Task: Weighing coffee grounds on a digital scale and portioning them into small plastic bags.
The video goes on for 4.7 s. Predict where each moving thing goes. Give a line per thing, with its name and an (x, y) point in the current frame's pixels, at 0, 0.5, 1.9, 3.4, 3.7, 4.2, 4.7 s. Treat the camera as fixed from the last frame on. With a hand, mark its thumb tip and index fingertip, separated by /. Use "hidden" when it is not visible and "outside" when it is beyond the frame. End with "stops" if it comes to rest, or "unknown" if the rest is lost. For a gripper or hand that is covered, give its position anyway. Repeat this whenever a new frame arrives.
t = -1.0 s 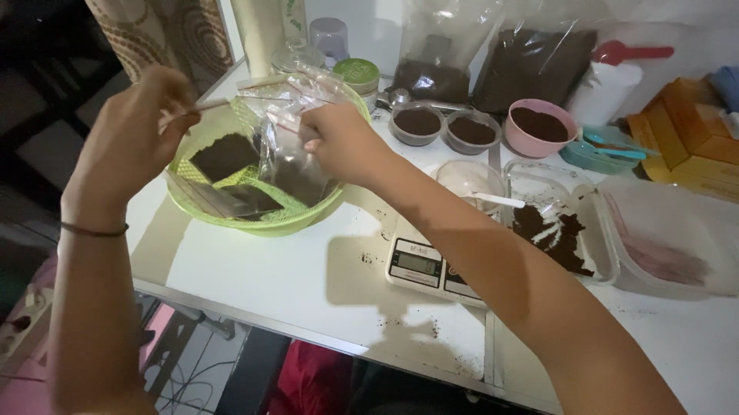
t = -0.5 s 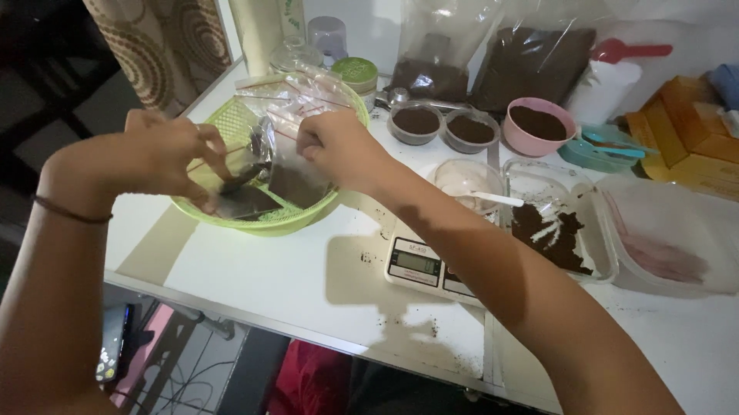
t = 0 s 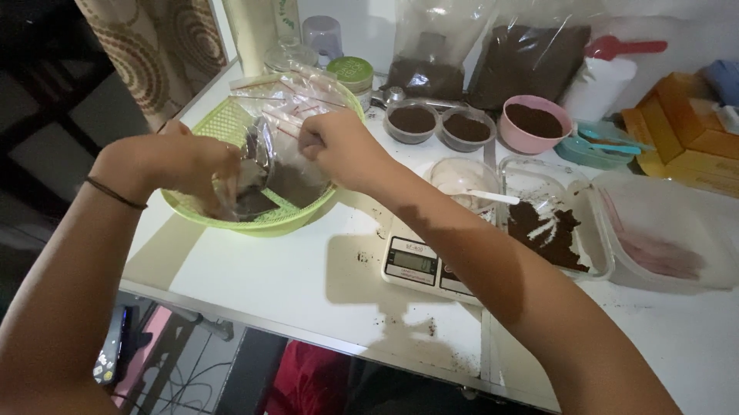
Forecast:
small zip bag of coffee grounds: (296, 168) (290, 140) (298, 151) (234, 204) (247, 206) (266, 210) (266, 210)
small zip bag of coffee grounds: (240, 201) (223, 140) (221, 157) (219, 164) (222, 137) (219, 155) (233, 149)
left hand: (211, 217)/(229, 204) (210, 122)/(215, 129) (200, 115)/(205, 132) (205, 153)/(218, 144) (205, 130)/(218, 124) (189, 122)/(198, 113) (182, 189)/(220, 168)
right hand: (319, 152)/(318, 156) (291, 104)/(292, 105) (297, 105)/(274, 112) (231, 196)/(237, 188) (226, 196)/(191, 185) (194, 110)/(208, 103) (259, 116)/(254, 115)

